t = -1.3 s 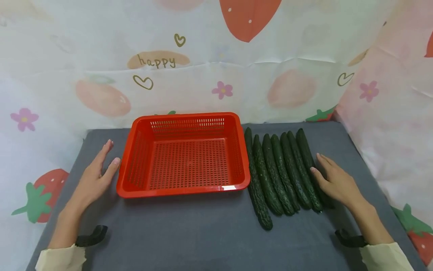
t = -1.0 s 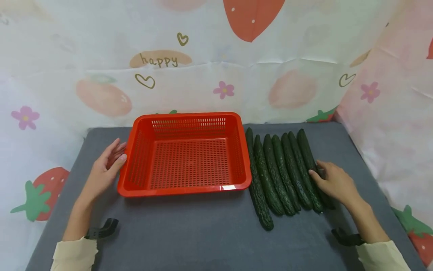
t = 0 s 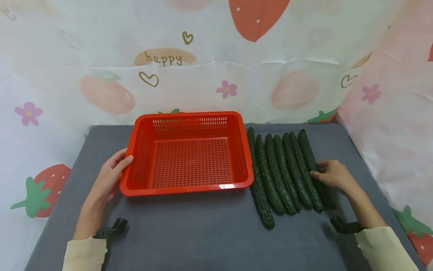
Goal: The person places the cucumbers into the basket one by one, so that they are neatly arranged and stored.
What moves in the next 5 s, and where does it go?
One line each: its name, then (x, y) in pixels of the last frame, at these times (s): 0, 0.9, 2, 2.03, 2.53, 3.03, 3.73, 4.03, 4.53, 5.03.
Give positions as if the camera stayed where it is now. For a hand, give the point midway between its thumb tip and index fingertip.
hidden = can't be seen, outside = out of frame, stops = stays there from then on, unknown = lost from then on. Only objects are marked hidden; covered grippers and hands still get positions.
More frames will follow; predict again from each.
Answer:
dark green cucumber: (315, 169) (316, 172) (281, 145) (278, 145) (240, 141) (204, 148) (185, 164) (192, 176) stops
right hand: (306, 166) (308, 165) (276, 148) (274, 148) (244, 146) (218, 152) (200, 157) (211, 149) (229, 148) (245, 146)

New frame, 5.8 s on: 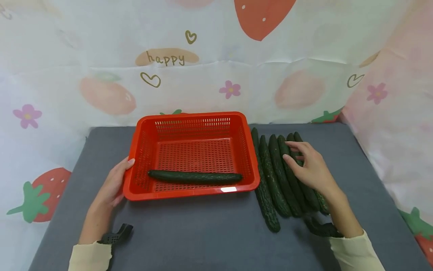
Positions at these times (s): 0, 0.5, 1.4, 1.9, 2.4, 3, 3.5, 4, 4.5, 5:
dark green cucumber: (313, 178) (313, 178) (309, 171) (310, 173) (310, 173) (313, 174) (319, 169) (290, 156) (255, 143) (219, 138)
right hand: (278, 150) (296, 159) (301, 166) (303, 169) (303, 170) (304, 170) (309, 164) (284, 157) (255, 148) (225, 143)

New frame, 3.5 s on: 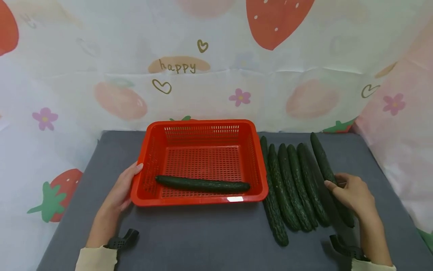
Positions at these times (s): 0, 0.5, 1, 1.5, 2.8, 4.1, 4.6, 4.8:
dark green cucumber: (330, 180) (300, 165) (264, 151) (227, 145) (205, 171) stops
right hand: (319, 175) (293, 166) (263, 156) (234, 150) (205, 149) (245, 148) (270, 156) (281, 161)

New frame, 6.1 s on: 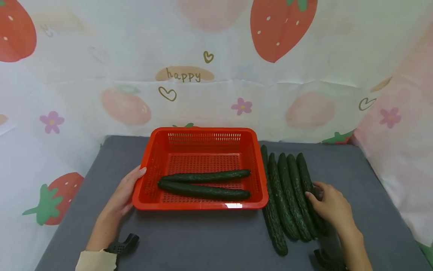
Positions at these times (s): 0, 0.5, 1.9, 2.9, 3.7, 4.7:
dark green cucumber: (311, 193) (312, 193) (313, 195) (308, 173) (243, 157) (202, 174)
right hand: (300, 184) (301, 188) (303, 187) (298, 174) (245, 166) (213, 176)

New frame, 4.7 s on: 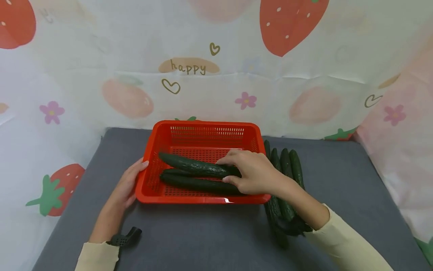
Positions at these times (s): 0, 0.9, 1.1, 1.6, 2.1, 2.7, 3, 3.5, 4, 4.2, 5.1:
dark green cucumber: (205, 169) (204, 182) stops
dark green cucumber: (298, 172) (298, 172) (298, 172) (298, 172) (298, 172) (298, 172) (298, 172) (298, 172) (298, 172) (304, 192) (304, 191)
right hand: (217, 171) (238, 163) (246, 162) (266, 162) (277, 164) (291, 168) (292, 171) (293, 176) stops

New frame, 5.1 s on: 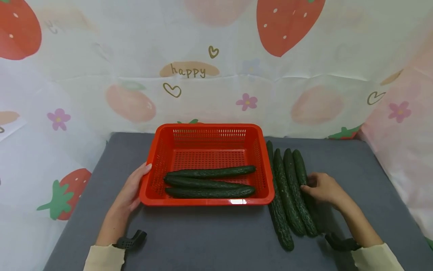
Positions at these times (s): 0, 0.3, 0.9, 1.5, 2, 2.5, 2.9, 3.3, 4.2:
dark green cucumber: (306, 191) (311, 191) (314, 193) (315, 191) (307, 182) (282, 171) (266, 160) (248, 152) (210, 150)
right hand: (297, 179) (300, 180) (301, 183) (303, 181) (296, 176) (276, 168) (261, 161) (246, 154) (213, 154)

